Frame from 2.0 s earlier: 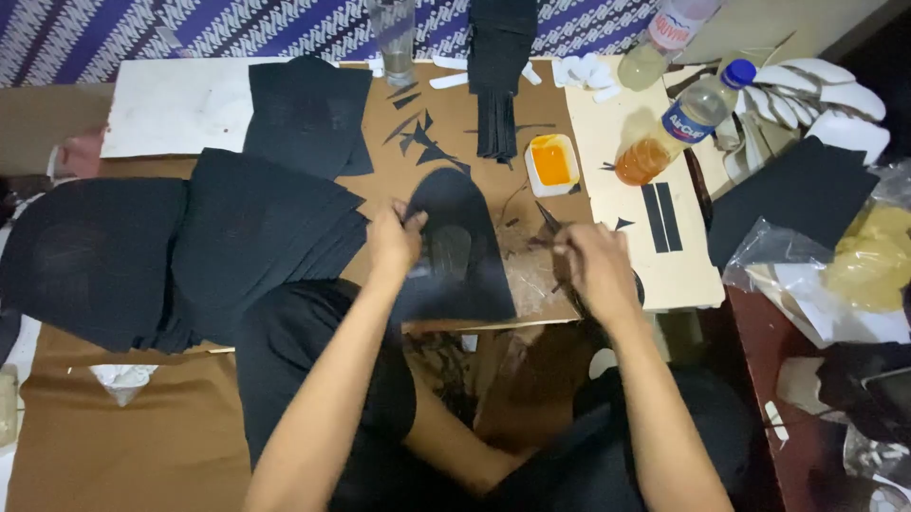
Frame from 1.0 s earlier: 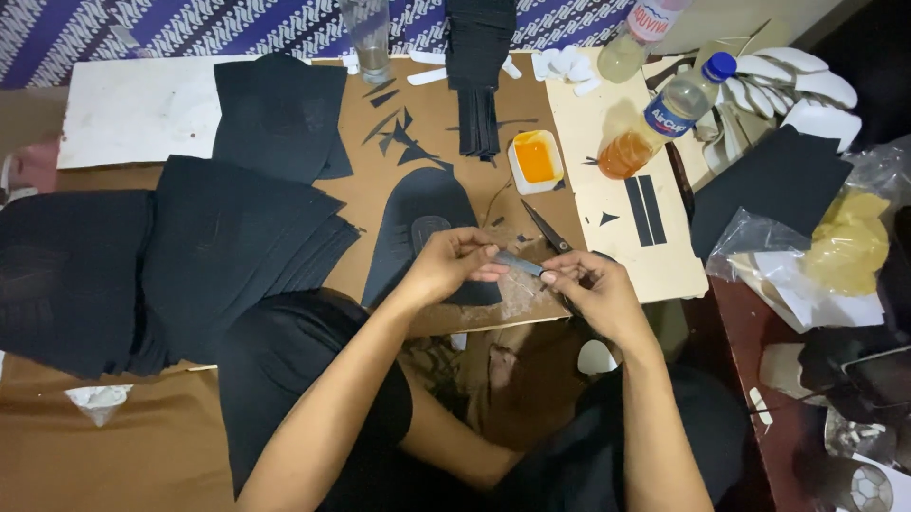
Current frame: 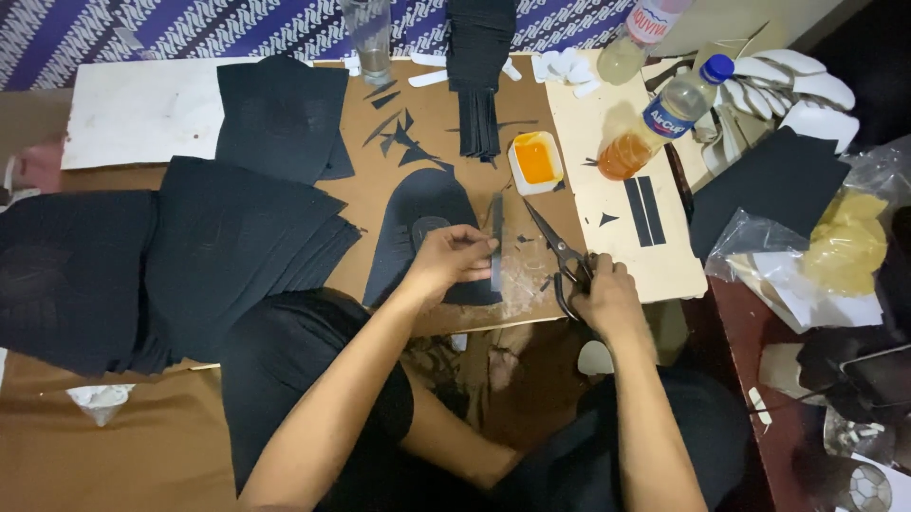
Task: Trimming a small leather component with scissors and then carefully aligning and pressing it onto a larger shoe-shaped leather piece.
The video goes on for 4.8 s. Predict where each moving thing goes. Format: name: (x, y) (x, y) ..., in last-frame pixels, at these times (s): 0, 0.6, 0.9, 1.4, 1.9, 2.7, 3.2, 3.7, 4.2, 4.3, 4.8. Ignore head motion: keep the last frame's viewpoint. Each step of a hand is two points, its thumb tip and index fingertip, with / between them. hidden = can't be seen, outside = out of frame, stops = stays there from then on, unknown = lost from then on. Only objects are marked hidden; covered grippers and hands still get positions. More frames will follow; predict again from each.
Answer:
black metal scissors: (567, 260) (553, 284) (541, 283) (619, 252) (606, 239) (574, 268) (588, 256) (580, 262) (507, 324) (508, 321) (505, 317)
small narrow black leather strip: (497, 243) (506, 261) (497, 272) (527, 276) (521, 267) (516, 249) (530, 238) (517, 226) (494, 200) stops
left hand: (494, 243)/(492, 240) (507, 263)/(503, 258) (498, 234)/(496, 233) (501, 274)/(493, 261) (526, 268)/(535, 255) (512, 252)/(525, 229) (519, 278)/(525, 241) (515, 270)/(520, 230) (492, 238)/(500, 197) (496, 245)/(499, 201) (497, 247)/(499, 203)
right hand: (580, 297)/(597, 270) (510, 301)/(536, 293) (495, 311)/(524, 302) (560, 269)/(590, 267) (550, 256)/(576, 254) (509, 296)/(545, 289) (517, 285)/(552, 280) (520, 286)/(548, 284) (495, 342)/(489, 338) (494, 338)/(488, 347) (493, 334)/(489, 355)

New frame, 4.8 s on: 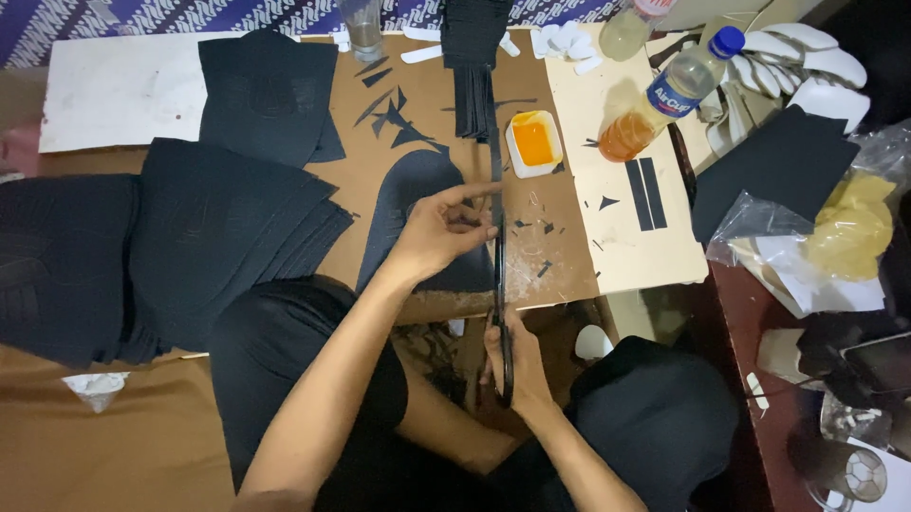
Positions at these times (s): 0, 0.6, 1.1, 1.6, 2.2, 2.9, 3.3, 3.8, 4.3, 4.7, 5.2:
small narrow black leather strip: (495, 182) (494, 185) (494, 185) (494, 185) (495, 187) (493, 190) (493, 192) (489, 197) (490, 198) (491, 206) (490, 207)

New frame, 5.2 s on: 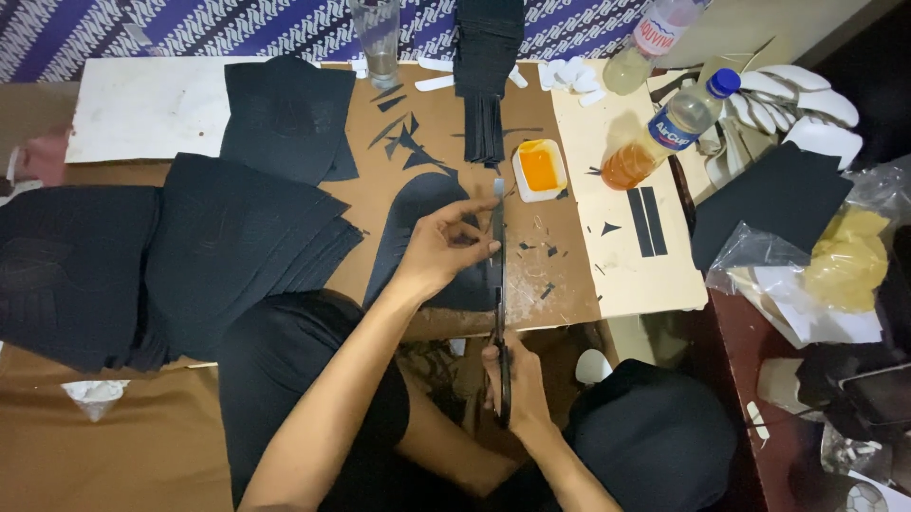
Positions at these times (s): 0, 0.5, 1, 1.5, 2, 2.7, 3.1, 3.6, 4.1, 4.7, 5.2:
black metal scissors: (501, 324) (501, 322) (499, 324) (503, 322) (502, 322) (508, 319) (512, 317) (515, 317) (537, 307) (577, 277) (496, 252)
small narrow black leather strip: (498, 229) (497, 236) (495, 243) (498, 251) (496, 257) (503, 265) (506, 266) (510, 266) (509, 263) (487, 246) (445, 210)
left hand: (497, 246)/(497, 204) (496, 244)/(498, 200) (493, 236)/(497, 195) (496, 245)/(499, 205) (497, 244)/(499, 206) (503, 251)/(505, 213) (505, 254)/(506, 215) (509, 255)/(510, 215) (510, 256)/(504, 216) (487, 231)/(487, 226) (449, 217)/(450, 208)
right hand: (482, 344)/(487, 360) (486, 347)/(489, 359) (484, 349)/(487, 363) (487, 341)/(488, 354) (488, 347)/(488, 358) (494, 342)/(492, 357) (494, 331)/(502, 353) (497, 328)/(508, 352) (524, 317)/(519, 334) (529, 291)/(562, 298) (509, 281)/(523, 259)

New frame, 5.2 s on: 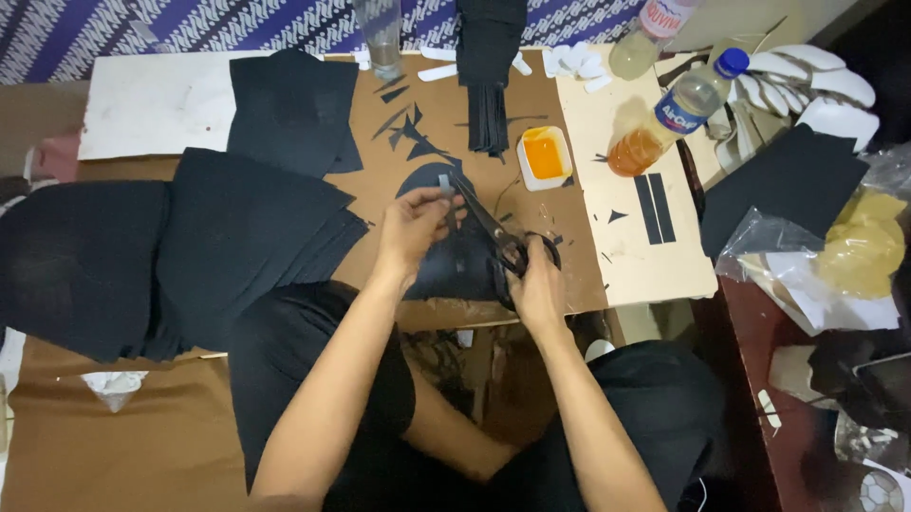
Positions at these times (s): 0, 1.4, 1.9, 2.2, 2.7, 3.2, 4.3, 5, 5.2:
black metal scissors: (500, 239) (544, 328) (530, 335) (531, 335) (535, 332) (566, 304) (527, 328) (531, 328) (535, 327)
small narrow black leather strip: (447, 196) (491, 226) (503, 255) (506, 255) (509, 257) (513, 253) (508, 225) (518, 239) (518, 241)
left hand: (451, 203)/(452, 195) (468, 232)/(480, 227) (489, 255)/(486, 270) (496, 255)/(493, 269) (501, 255)/(496, 271) (500, 254)/(513, 242) (500, 227)/(500, 231) (512, 241)/(511, 248) (520, 242)/(518, 250)
right hand: (513, 268)/(528, 245) (532, 349)/(521, 339) (537, 342)/(545, 376) (525, 356)/(526, 365) (538, 359)/(542, 370) (552, 313)/(553, 339) (516, 341)/(517, 356) (518, 340)/(522, 359) (525, 344)/(533, 362)

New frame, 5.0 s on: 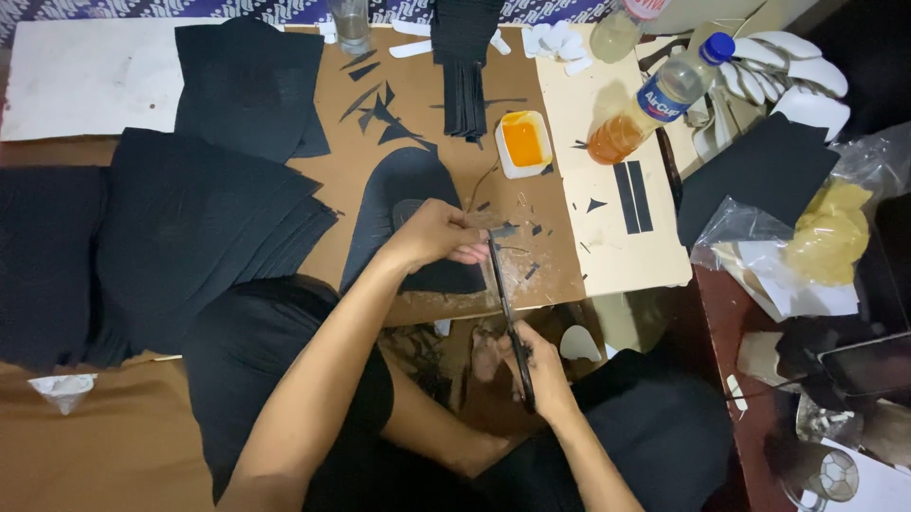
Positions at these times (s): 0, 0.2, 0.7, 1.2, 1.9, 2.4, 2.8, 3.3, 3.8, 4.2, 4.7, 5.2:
black metal scissors: (510, 324) (515, 324) (578, 252) (588, 249) (509, 318) (510, 311) (518, 312) (560, 254) stops
shoe-shaped black leather piece: (408, 220) (408, 220) (408, 220) (408, 220) (408, 220) (408, 220) (408, 220) (408, 220) (408, 220) (413, 226) (413, 202) (446, 276)
small narrow black leather strip: (497, 232) (497, 234) (511, 267) (510, 263) (491, 225) (490, 227) (491, 227) (485, 231) (480, 275) (461, 254) (480, 247) (513, 279)
left hand: (490, 234)/(489, 241) (498, 235)/(496, 243) (518, 284)/(515, 273) (501, 263)/(501, 259) (483, 218)/(485, 227) (486, 228)/(483, 226) (489, 226)/(488, 226) (483, 236)/(483, 231) (482, 272)/(480, 271) (400, 219)/(366, 198) (396, 187)/(381, 177) (389, 213)/(421, 208)
right hand: (497, 337)/(501, 355) (504, 341)/(511, 358) (519, 271)/(541, 266) (528, 265)/(550, 264) (497, 332)/(501, 348) (499, 325)/(502, 350) (497, 321)/(506, 352) (554, 276)/(582, 265) (487, 278)/(486, 265) (459, 268)/(456, 263) (479, 249)/(484, 245) (523, 280)/(526, 274)

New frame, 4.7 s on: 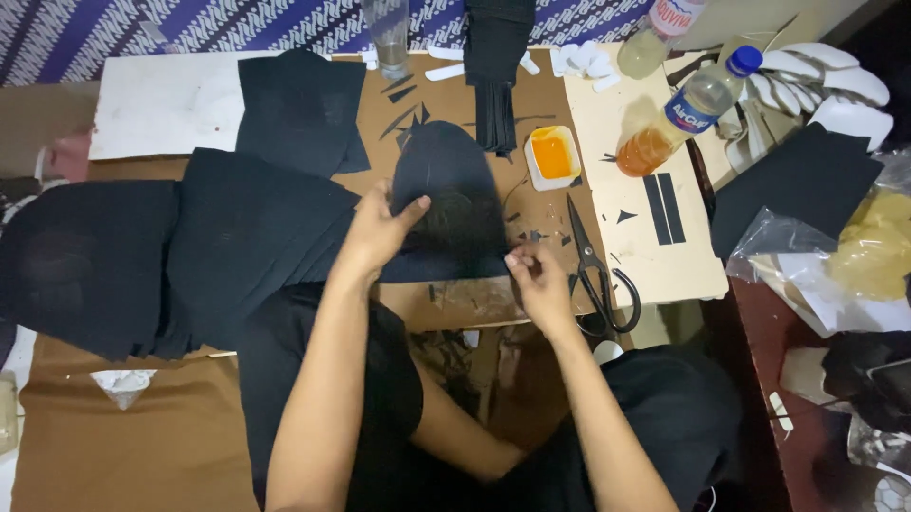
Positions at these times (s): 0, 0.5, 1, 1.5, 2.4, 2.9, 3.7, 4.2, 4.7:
shoe-shaped black leather piece: (447, 208) (479, 271) (489, 276) (490, 280) (494, 280) (497, 277) (504, 270) (504, 268) (481, 253)
small narrow black leather strip: (510, 253) (541, 281) (545, 292) (543, 298) (544, 297) (546, 296) (560, 293) (574, 281) hidden
left hand: (431, 195)/(417, 186) (426, 216)/(455, 212) (462, 309)/(474, 257) (463, 306)/(476, 269) (472, 303)/(477, 272) (473, 305)/(479, 271) (477, 299)/(484, 256) (469, 299)/(475, 260) (467, 255)/(459, 219)
right hand: (509, 256)/(513, 252) (551, 282)/(554, 277) (553, 294)/(560, 286) (550, 303)/(557, 294) (546, 302)/(557, 294) (549, 300)/(560, 299) (556, 296)/(610, 267) (588, 284)/(599, 281) (530, 273)/(563, 244)

